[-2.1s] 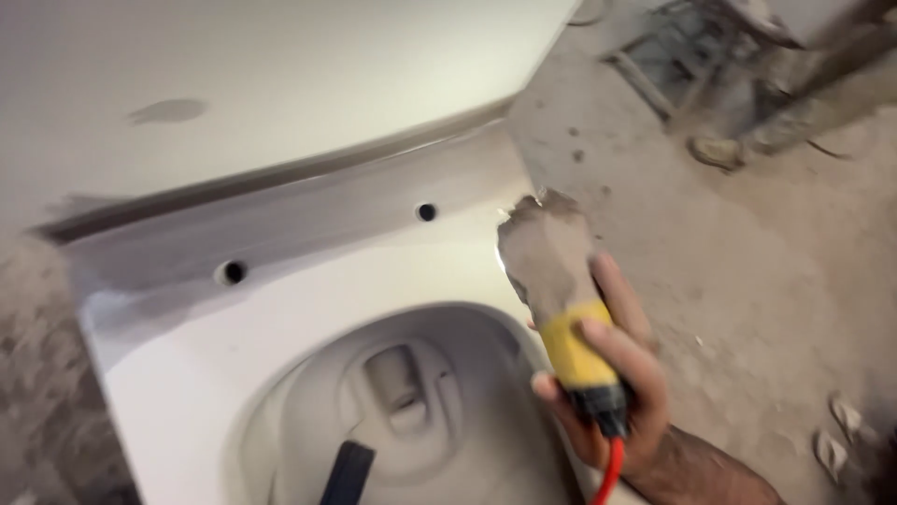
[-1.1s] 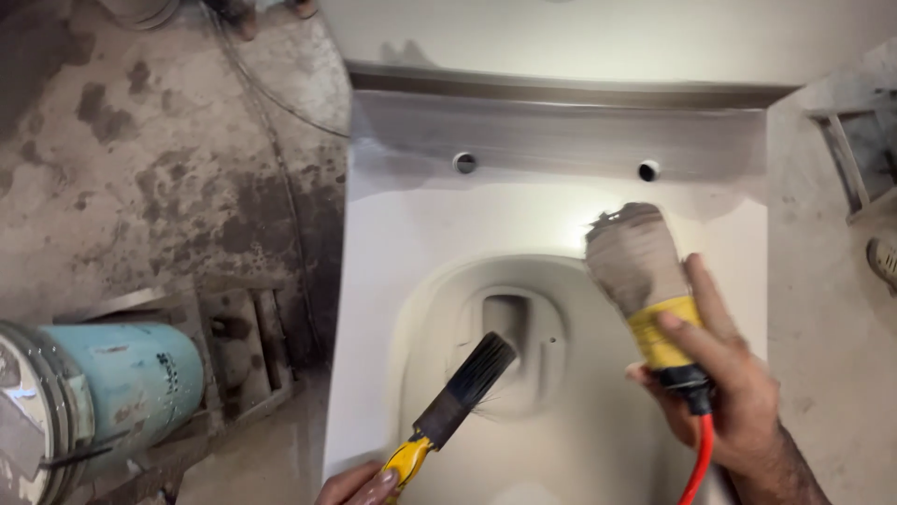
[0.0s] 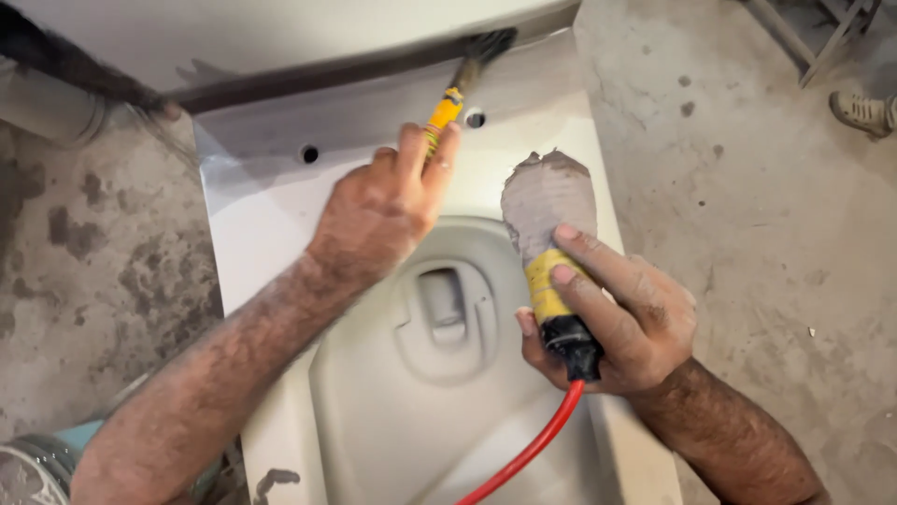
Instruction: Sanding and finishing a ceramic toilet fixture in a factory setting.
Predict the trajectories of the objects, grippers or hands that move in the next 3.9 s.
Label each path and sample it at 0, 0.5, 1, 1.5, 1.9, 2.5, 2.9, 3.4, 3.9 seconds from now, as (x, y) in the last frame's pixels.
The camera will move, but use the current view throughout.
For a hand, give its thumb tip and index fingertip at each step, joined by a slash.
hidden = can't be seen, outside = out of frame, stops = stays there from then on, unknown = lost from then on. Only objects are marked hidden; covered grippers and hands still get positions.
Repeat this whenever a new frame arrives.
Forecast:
handheld work lamp with yellow tape and red cord: (555, 260) (474, 245) (321, 339) (419, 259) (323, 430) (548, 337) (637, 282) (695, 250) (690, 243)
paintbrush with yellow handle: (457, 93) (65, 279) outside outside outside stops
air nozzle on blue hose: hidden hidden hidden hidden hidden outside (231, 347) (578, 111) (592, 115)
left hand: (423, 172)/(446, 129) (69, 357)/(37, 323) outside outside outside outside (248, 377)/(261, 354) (597, 142)/(556, 96) (613, 144)/(585, 94)
right hand: (528, 302)/(562, 267) (477, 311)/(467, 269) (365, 392)/(325, 388) (446, 274)/(423, 250) (359, 500)/(342, 455) (554, 411)/(578, 336) (619, 341)/(660, 285) (654, 300)/(719, 253) (645, 291)/(707, 251)

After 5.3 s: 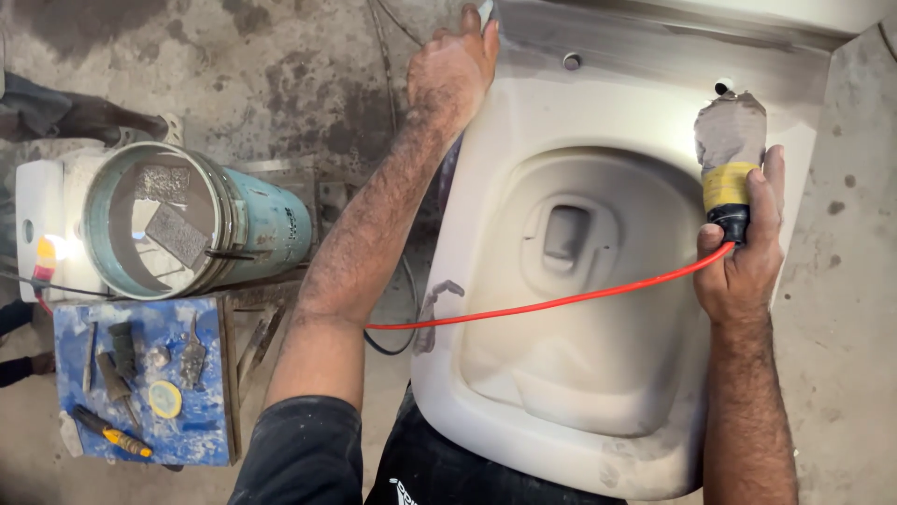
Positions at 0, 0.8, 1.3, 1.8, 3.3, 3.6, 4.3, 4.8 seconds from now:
handheld work lamp with yellow tape and red cord: (729, 166) (708, 154) (721, 149) (780, 157) (566, 192) (528, 203) (435, 156) (460, 96)
air nozzle on blue hose: (484, 14) (561, 27) (604, 32) (568, 92) hidden hidden hidden hidden
one-piece ceramic toilet: (631, 119) (631, 119) (631, 119) (631, 119) (615, 2) (602, 1) outside outside
left hand: (493, 29)/(468, 7) (572, 42)/(546, 21) (617, 45)/(590, 24) (576, 114)/(565, 81) unknown
right hand: (703, 224)/(759, 172) (684, 207)/(728, 156) (688, 200)/(737, 154) (728, 207)/(789, 166) (567, 228)/(584, 191) (523, 235)/(529, 199) (428, 183)/(433, 150) (452, 123)/(457, 86)

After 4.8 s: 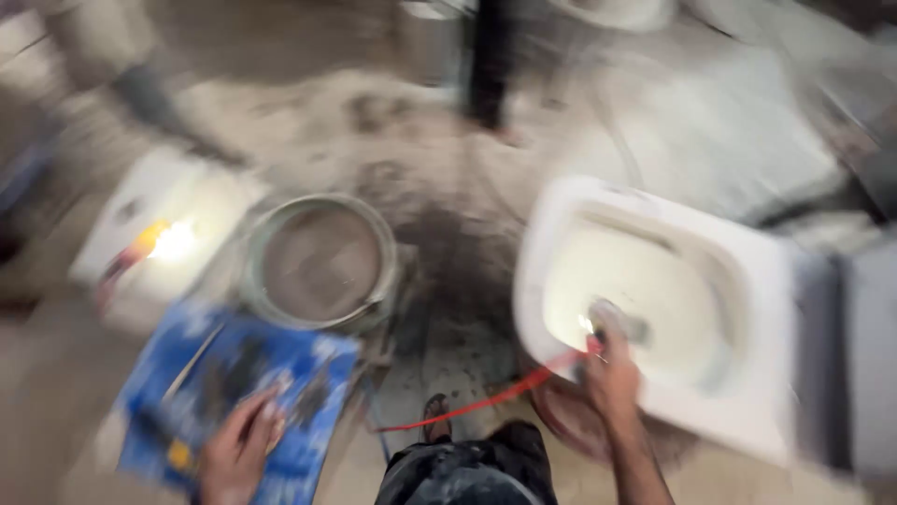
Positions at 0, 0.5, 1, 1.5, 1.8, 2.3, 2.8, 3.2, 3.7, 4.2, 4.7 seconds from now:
handheld work lamp with yellow tape and red cord: (603, 328) (656, 343) (586, 312) (642, 343) (702, 435) outside outside outside outside outside outside
thin dark scraper blade: (310, 397) (310, 397) (305, 380) (419, 370) (514, 361) (713, 484) outside outside outside outside outside
one-piece ceramic toilet: (764, 330) (745, 443) stops
left hand: (268, 413)/(272, 395) (283, 379)/(282, 368) (313, 406)/(303, 386) unknown
right hand: (588, 345)/(602, 319) (654, 355)/(669, 339) (576, 320)/(591, 299) (622, 365)/(646, 345) (689, 485)/(720, 454) outside outside outside outside outside outside

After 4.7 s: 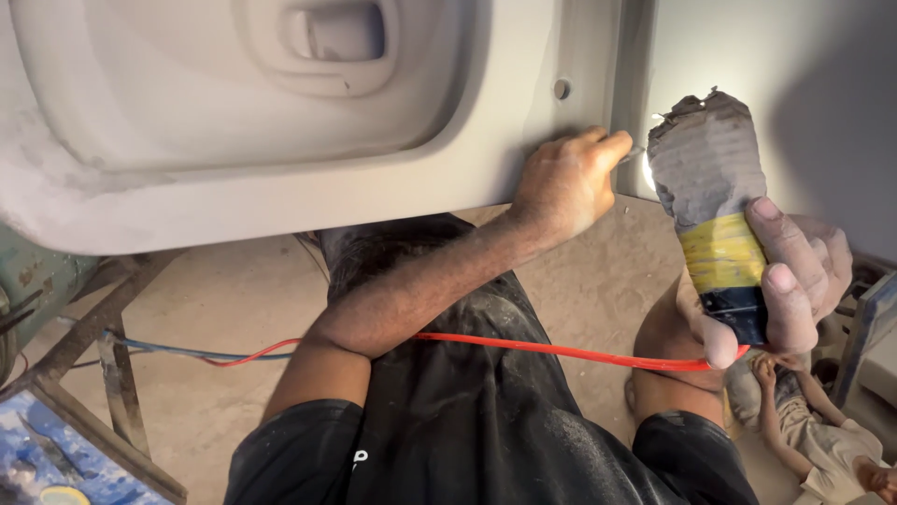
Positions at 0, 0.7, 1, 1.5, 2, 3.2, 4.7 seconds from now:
handheld work lamp with yellow tape and red cord: (715, 222) (700, 240) (697, 239) (707, 246) (716, 252) (713, 252) (701, 242)
thin dark scraper blade: (631, 153) (612, 155) (628, 135) (607, 291) (634, 136) (635, 169) (620, 128)
left hand: (600, 165)/(619, 150) (588, 175)/(594, 152) (598, 166)/(608, 142) (590, 282)/(601, 271) (606, 163)/(613, 144) (602, 184)/(625, 163) (581, 155)/(600, 121)
right hand: (722, 360)/(781, 266) (705, 369)/(767, 284) (694, 384)/(760, 301) (705, 388)/(772, 305) (710, 400)/(784, 316) (719, 403)/(791, 312) (712, 397)/(773, 309)

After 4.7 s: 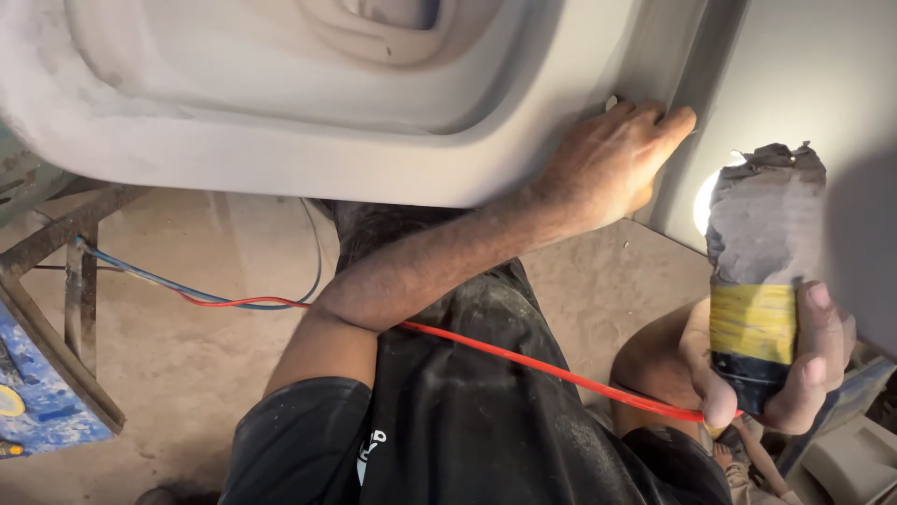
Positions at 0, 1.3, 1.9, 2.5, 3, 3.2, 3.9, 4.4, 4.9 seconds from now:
handheld work lamp with yellow tape and red cord: (760, 278) (760, 283) (757, 274) (770, 267) (781, 285) (792, 276) (770, 284) (774, 278) (762, 280)
thin dark scraper blade: (690, 133) (658, 164) (693, 135) (660, 153) (678, 167) (624, 299) (658, 168) (691, 136) (667, 155)
left hand: (638, 150)/(672, 120) (628, 203)/(656, 184) (657, 163)/(678, 130) (643, 188)/(654, 160) (651, 207)/(676, 188) (604, 298)/(620, 289) (629, 227)/(648, 212) (661, 162)/(674, 140) (630, 197)/(662, 174)
right hand: (718, 424)/(820, 363) (725, 435)/(833, 368) (718, 425)/(816, 355) (729, 429)/(831, 373) (730, 435)/(840, 382) (740, 434)/(852, 379) (717, 435)/(829, 392) (720, 426)/(829, 375) (719, 426)/(822, 375)

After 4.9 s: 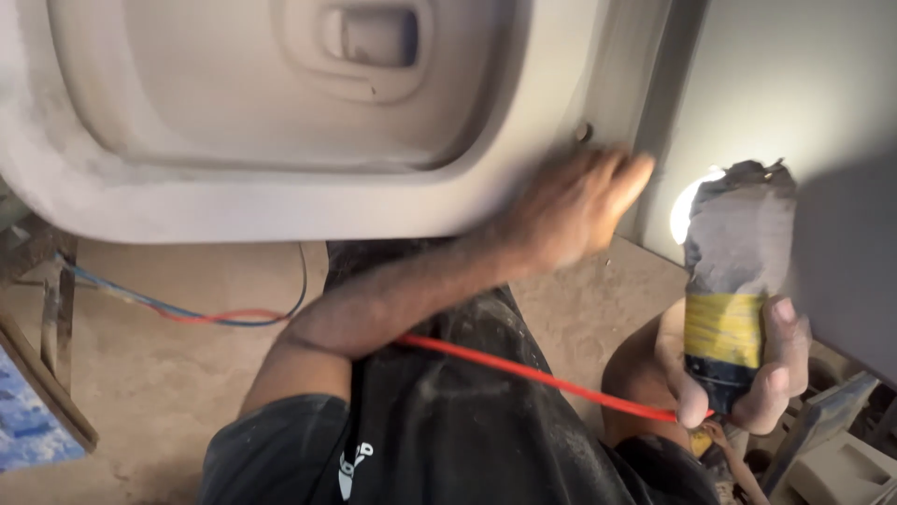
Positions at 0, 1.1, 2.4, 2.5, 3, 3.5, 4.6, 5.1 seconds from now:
handheld work lamp with yellow tape and red cord: (733, 288) (744, 294) (733, 293) (732, 273) (543, 267) (156, 243) (308, 287) (488, 366)
thin dark scraper blade: (645, 166) hidden (591, 314) (569, 272) (131, 369) outside hidden hidden
one-piece ceramic toilet: (563, 49) (563, 49) (563, 49) (563, 49) (563, 49) (432, 156) (559, 72) outside
left hand: (611, 207)/(640, 184) (603, 290)/(613, 286) (564, 327)/(582, 314) (549, 302)/(563, 288) (127, 388)/(134, 366) outside outside outside
right hand: (695, 431)/(790, 381) (700, 432)/(800, 386) (684, 418)/(778, 378) (685, 413)/(775, 374) (584, 377)/(622, 297) (186, 304)/(207, 218) (297, 341)/(301, 292) (441, 464)/(515, 432)

